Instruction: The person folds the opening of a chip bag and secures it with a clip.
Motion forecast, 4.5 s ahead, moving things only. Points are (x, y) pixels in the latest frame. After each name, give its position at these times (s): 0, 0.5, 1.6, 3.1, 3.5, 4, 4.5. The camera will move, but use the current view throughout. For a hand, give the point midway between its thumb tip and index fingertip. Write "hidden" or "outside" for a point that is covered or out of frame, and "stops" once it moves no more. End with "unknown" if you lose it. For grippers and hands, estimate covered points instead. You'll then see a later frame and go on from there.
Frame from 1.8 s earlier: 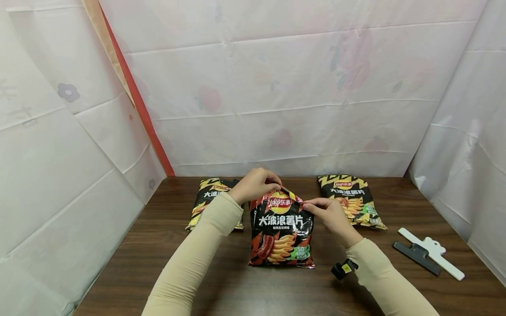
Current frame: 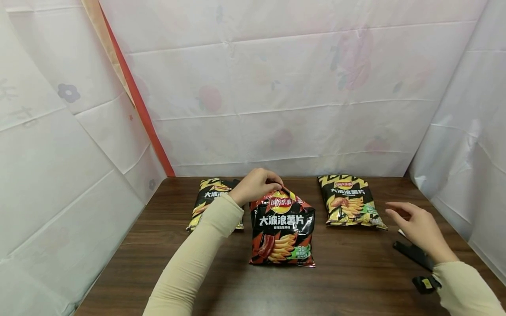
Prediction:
black bag clip: (416, 255) (416, 255) (417, 256) (414, 254) (408, 244) (393, 228) (374, 204)
right hand: (381, 208) (405, 222) (410, 244) (412, 245) (406, 236) (391, 217) (375, 195)

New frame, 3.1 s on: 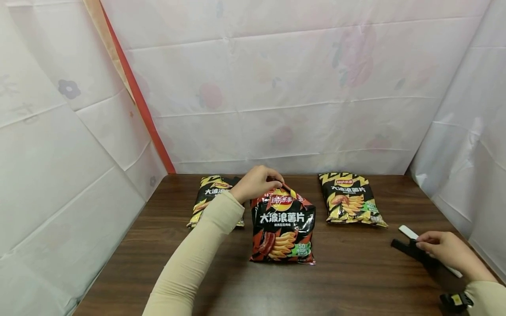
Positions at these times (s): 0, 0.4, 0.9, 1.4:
black bag clip: (414, 252) (408, 242) (393, 226) (374, 202)
right hand: (412, 243) (406, 234) (392, 216) (375, 193)

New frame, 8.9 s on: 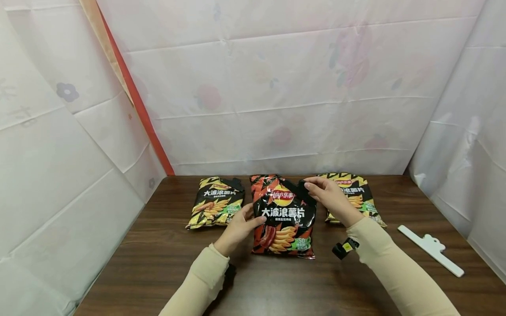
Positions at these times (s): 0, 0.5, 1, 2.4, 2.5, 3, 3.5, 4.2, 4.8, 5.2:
red and black chip bag: (284, 217) (284, 213) (283, 210) (284, 205) (284, 204) (283, 200) stops
black bag clip: (300, 192) (299, 188) (299, 186) (300, 181) (300, 180) (298, 177) (297, 176) (294, 176) (293, 181) (293, 182)
left hand: (256, 210) (255, 213) (258, 210) (261, 204) (261, 203) (258, 199) stops
right hand: (298, 183) (297, 180) (298, 176) (301, 200) (300, 200) (298, 198) (298, 195) stops

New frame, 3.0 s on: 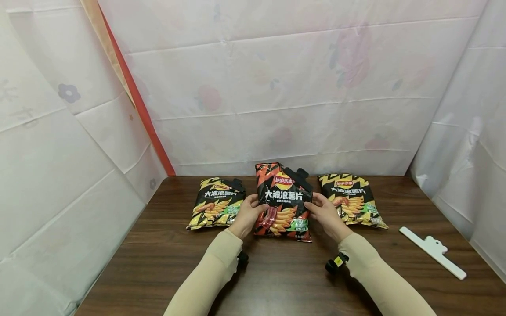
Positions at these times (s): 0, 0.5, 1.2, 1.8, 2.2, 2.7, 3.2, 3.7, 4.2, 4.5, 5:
left hand: (259, 200) (259, 196) (256, 198) (257, 197) (256, 198) (257, 197) (258, 191) (273, 186) (296, 189) (308, 195) (321, 203)
right hand: (299, 199) (299, 196) (298, 193) (297, 194) (297, 195) (299, 195) (305, 188) (324, 179) (352, 179) (366, 182) (371, 191)

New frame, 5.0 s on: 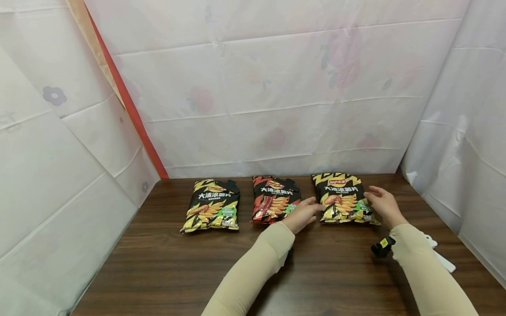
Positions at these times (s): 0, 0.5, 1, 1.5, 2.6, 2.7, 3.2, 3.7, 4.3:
yellow and black chip bag: (342, 198) (342, 199) (342, 198) (343, 198) (345, 200) (345, 200) (345, 203) (340, 207) (332, 210)
left hand: (315, 202) (319, 205) (321, 206) (322, 208) (320, 212) (320, 212) (319, 213) (312, 214) (306, 216)
right hand: (363, 189) (362, 193) (362, 194) (363, 192) (365, 197) (365, 198) (365, 201) (358, 204) (350, 207)

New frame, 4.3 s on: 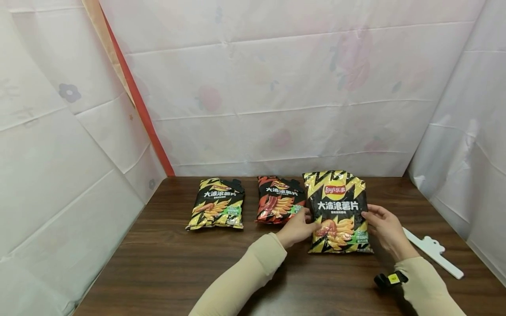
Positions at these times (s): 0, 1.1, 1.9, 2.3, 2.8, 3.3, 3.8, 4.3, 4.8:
yellow and black chip bag: (338, 212) (318, 214) (298, 218) (291, 219) (287, 221) stops
left hand: (311, 217) (290, 217) (270, 219) (264, 220) (258, 223) (257, 222) (256, 222) (257, 223) (256, 216)
right hand: (356, 209) (336, 211) (318, 211) (310, 213) (306, 214) (311, 196) (307, 190) stops

